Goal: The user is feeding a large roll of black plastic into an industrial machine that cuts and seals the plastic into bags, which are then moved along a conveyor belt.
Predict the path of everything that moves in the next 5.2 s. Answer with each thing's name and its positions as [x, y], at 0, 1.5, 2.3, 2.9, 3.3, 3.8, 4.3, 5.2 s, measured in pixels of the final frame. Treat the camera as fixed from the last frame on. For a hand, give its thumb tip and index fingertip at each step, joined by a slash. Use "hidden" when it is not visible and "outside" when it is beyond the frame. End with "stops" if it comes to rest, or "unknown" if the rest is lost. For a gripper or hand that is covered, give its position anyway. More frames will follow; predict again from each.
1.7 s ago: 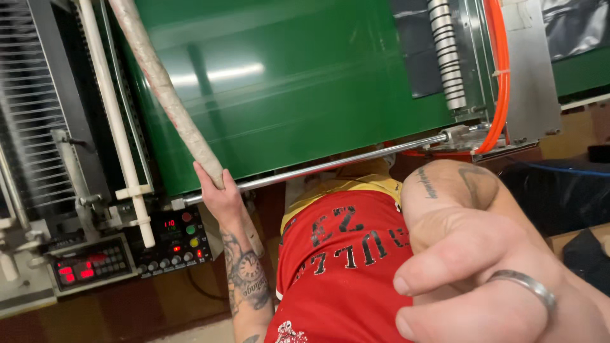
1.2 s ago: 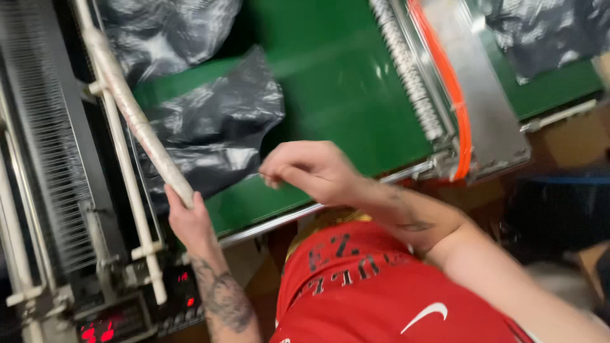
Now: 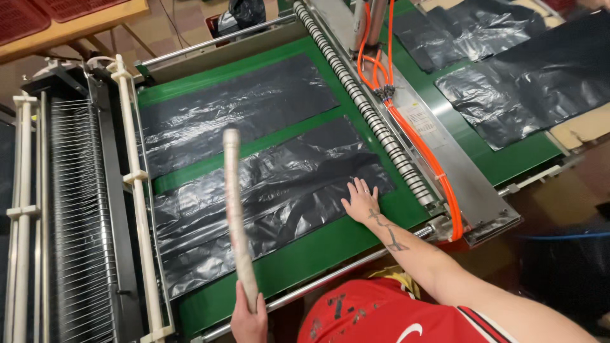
long white wrapped stick: [236, 229] [319, 144] [159, 215] [307, 135] [326, 63] [198, 130] [148, 201] [238, 131]
left hand: [262, 295]/[239, 280] [320, 179]/[306, 163] [217, 283]/[184, 279] [314, 172]/[300, 157] [330, 106]/[317, 94] [221, 195]/[213, 191] [197, 239]/[173, 239] [253, 159]/[232, 144]
right hand: [343, 200]/[350, 185] [355, 188]/[373, 176] [340, 197]/[345, 184] [327, 186]/[336, 174] [368, 133]/[370, 131] [321, 191]/[318, 182] [278, 275]/[263, 259] [348, 168]/[347, 164]

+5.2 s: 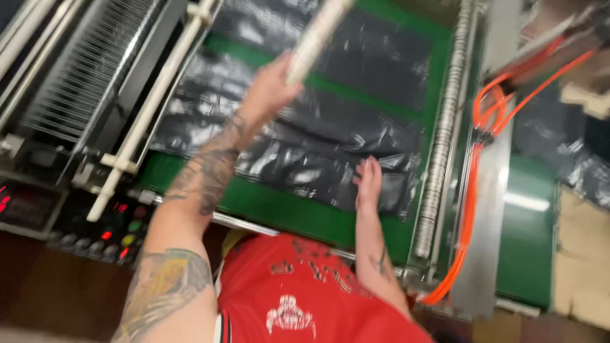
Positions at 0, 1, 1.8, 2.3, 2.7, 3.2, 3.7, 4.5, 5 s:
long white wrapped stick: [311, 46] [371, 127] [189, 55] outside [396, 113] [278, 113] [173, 50] [356, 142] [179, 81]
left hand: [302, 84]/[295, 53] [358, 146]/[357, 127] [192, 168]/[171, 148] [243, 103]/[222, 87] [376, 150]/[375, 128] [231, 191]/[228, 169] [189, 138]/[166, 115] [298, 202]/[303, 173] [190, 180]/[169, 161]
right hand: [369, 162]/[371, 158] [379, 178]/[391, 184] [324, 181]/[336, 171] [249, 201]/[248, 177] [372, 188]/[394, 187] [333, 194]/[345, 182] [278, 208]/[281, 189] [335, 201]/[351, 190] [333, 202]/[348, 191]

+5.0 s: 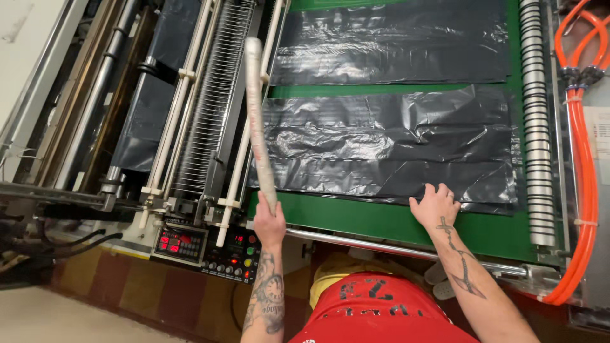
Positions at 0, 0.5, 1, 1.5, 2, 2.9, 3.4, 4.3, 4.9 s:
long white wrapped stick: [256, 131] [300, 87] [415, 130] [298, 136] [271, 126] [362, 139] [251, 134] [435, 96] [277, 156]
left hand: [279, 203]/[261, 191] [306, 133]/[292, 118] [400, 165]/[395, 142] [293, 204]/[283, 188] [282, 172]/[266, 157] [332, 201]/[325, 179] [274, 202]/[252, 191] [403, 149]/[399, 126] [297, 217]/[279, 204]
right hand: [413, 201]/[429, 187] [330, 210]/[330, 185] [426, 182]/[454, 170] [397, 207]/[412, 187] [350, 204]/[352, 188] [432, 178]/[448, 167] [384, 189]/[383, 183] [428, 191]/[437, 177] [429, 189]/[442, 175]

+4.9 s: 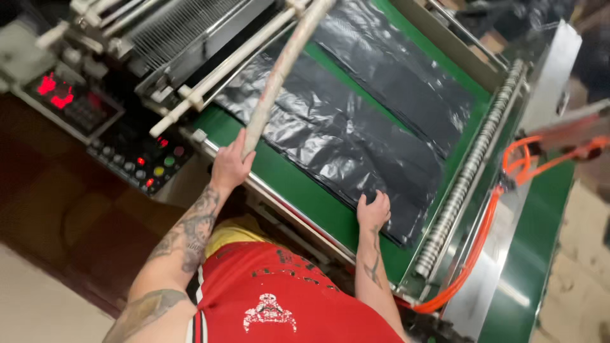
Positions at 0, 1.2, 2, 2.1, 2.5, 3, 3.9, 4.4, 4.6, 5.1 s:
long white wrapped stick: [274, 84] [271, 85] [271, 79] [274, 76] [284, 48] [413, 149] [308, 99] [352, 107] [367, 110] [398, 116]
left hand: [254, 152]/[244, 129] [250, 146]/[242, 122] [245, 145]/[235, 120] [247, 147]/[238, 123] [267, 118]/[256, 91] [394, 162]/[396, 145] [278, 169]/[266, 146] unknown
right hand: [363, 196]/[377, 191] [306, 200]/[309, 217] [375, 197]/[388, 192] [379, 192]/[390, 186] [356, 184]/[359, 170] [372, 206]/[377, 202] [377, 183]/[376, 182] [356, 173]/[360, 165] [352, 174]/[357, 163] [368, 183]/[372, 185]

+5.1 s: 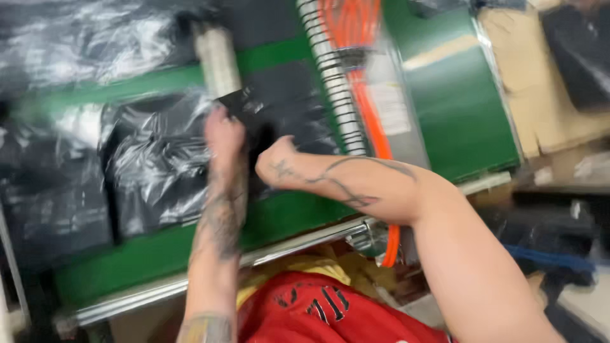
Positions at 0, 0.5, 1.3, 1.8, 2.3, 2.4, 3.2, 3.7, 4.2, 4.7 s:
long white wrapped stick: [221, 76] [197, 140] [60, 183] [297, 132] [121, 203] [78, 214] [232, 113] [189, 140] [37, 180] [168, 121]
left hand: [228, 115]/[220, 110] [222, 188]/[197, 167] [86, 188]/[43, 180] [289, 98]/[283, 100] [165, 267]/[130, 257] [148, 277]/[110, 274] [236, 108]/[214, 93] [206, 187]/[183, 167] [126, 254]/[83, 253] [187, 132]/[156, 122]
right hand: [266, 179]/[272, 176] [266, 207]/[268, 192] [268, 193]/[269, 179] [285, 223]/[280, 217] [270, 200]/[272, 188] [269, 202]/[269, 186] [263, 164]/[259, 154] [251, 192]/[254, 187] [267, 201]/[262, 185] [241, 218]/[234, 199]

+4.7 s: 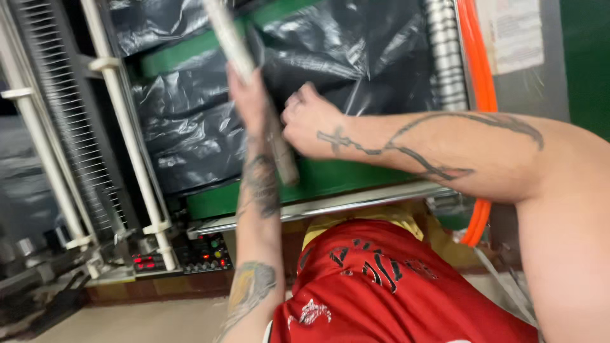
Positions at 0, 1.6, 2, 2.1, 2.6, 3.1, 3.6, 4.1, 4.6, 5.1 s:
long white wrapped stick: [240, 59] [271, 97] [303, 108] [266, 109] [144, 159] [184, 83] [283, 101] [112, 144] [144, 106] [314, 54]
left hand: [258, 71]/[231, 61] [266, 72]/[255, 69] [290, 71]/[292, 73] [268, 101]/[268, 90] [188, 188]/[152, 182] [206, 87]/[174, 77] [278, 67]/[282, 59] [164, 182]/[126, 172] [178, 132]/[144, 120] [318, 67]/[308, 40]
right hand: [296, 163]/[289, 144] [315, 127]/[313, 105] [345, 118]/[345, 107] [339, 118]/[338, 108] [311, 173]/[295, 160] [276, 182]/[246, 153] [323, 131]/[331, 116] [308, 137]/[307, 115] [219, 213]/[212, 184] [359, 120]/[384, 102]

